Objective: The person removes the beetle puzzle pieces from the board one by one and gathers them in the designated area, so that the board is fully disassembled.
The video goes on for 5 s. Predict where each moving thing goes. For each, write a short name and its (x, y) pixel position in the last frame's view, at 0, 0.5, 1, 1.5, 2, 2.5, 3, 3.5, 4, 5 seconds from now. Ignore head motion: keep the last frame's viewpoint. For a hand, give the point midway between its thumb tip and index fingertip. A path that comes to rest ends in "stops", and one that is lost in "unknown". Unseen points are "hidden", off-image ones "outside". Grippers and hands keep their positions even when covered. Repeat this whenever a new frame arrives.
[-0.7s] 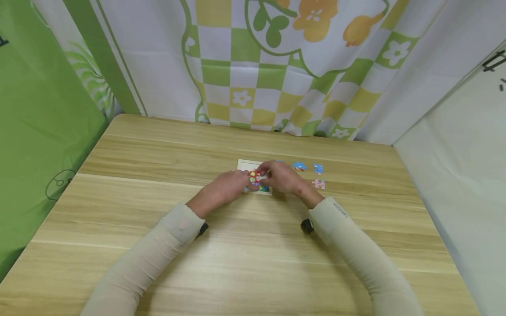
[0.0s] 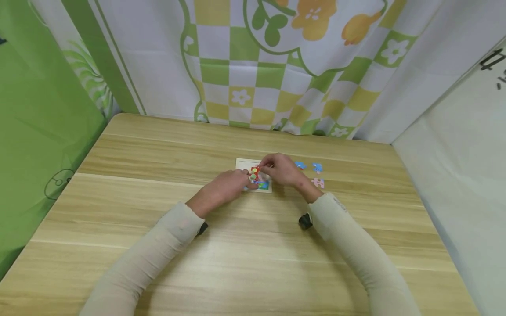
red and yellow spotted puzzle piece: (255, 173) (270, 173) (291, 180) (297, 180) stops
left hand: (253, 187) (253, 188) (253, 188) (254, 189) (253, 188) (252, 187) (253, 188) (251, 191) (263, 199) (261, 200)
right hand: (263, 169) (278, 168) (299, 175) (304, 176) (303, 177) (304, 175) (298, 173) (277, 174) (262, 172) (255, 175)

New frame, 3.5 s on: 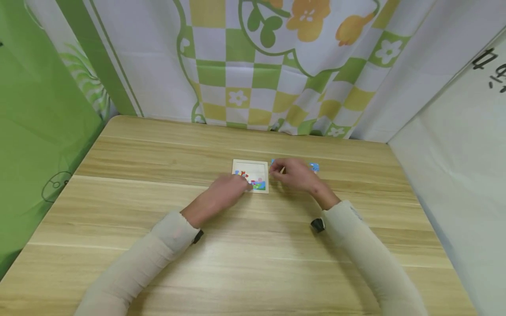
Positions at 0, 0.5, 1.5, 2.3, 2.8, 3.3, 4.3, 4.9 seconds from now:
red and yellow puzzle piece with blue edge: (241, 174) (241, 174) (241, 176) (241, 175) (243, 170) (258, 169) (276, 177) (275, 178)
left hand: (248, 191) (260, 199) stops
right hand: (274, 174) (259, 172) (252, 176) (251, 174) (254, 170) (268, 169) (286, 176) (285, 176)

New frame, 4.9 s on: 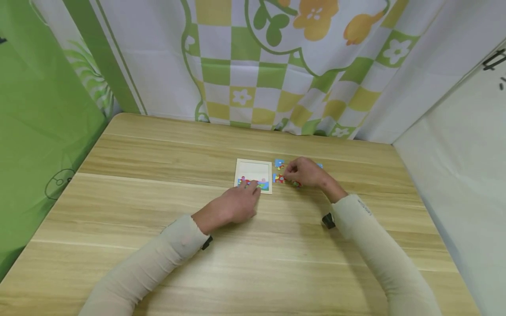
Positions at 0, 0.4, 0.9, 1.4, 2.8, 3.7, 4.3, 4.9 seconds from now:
blue and green corner puzzle piece with pink tab: (264, 185) (264, 185) (262, 185) (263, 185) (264, 185) (303, 192) (320, 199) (320, 199)
right hand: (289, 177) (282, 180) (271, 186) (270, 187) (273, 182) (311, 190) (328, 195) (327, 196)

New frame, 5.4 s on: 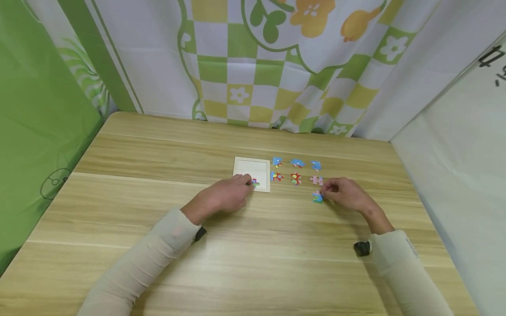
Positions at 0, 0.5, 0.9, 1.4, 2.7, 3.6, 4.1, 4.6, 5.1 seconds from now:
green and purple edge puzzle piece: (255, 183) (255, 183) (255, 183) (252, 184) (251, 182) (251, 182) (270, 185) (293, 194) (297, 196)
left hand: (251, 192) (251, 192) (252, 191) (247, 193) (242, 195) (244, 195) (241, 199) (244, 194) (245, 194)
right hand: (324, 192) (300, 189) (272, 183) (260, 184) (260, 185) (261, 179) (281, 182) (302, 189) (306, 191)

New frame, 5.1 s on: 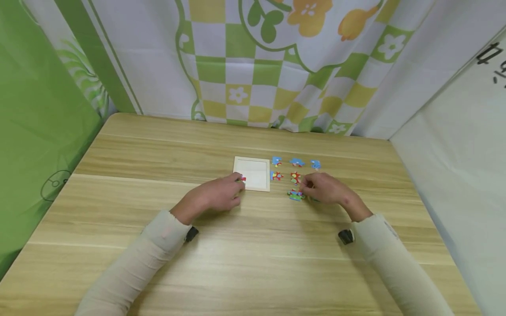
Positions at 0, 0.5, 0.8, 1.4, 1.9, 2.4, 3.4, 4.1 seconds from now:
blue and green corner puzzle piece with red tab: (243, 180) (243, 180) (243, 180) (243, 180) (243, 180) (242, 181) (241, 180) (275, 187)
right hand: (305, 190) (304, 190) (304, 190) (280, 184) (252, 181) (250, 182) (251, 176) (284, 185)

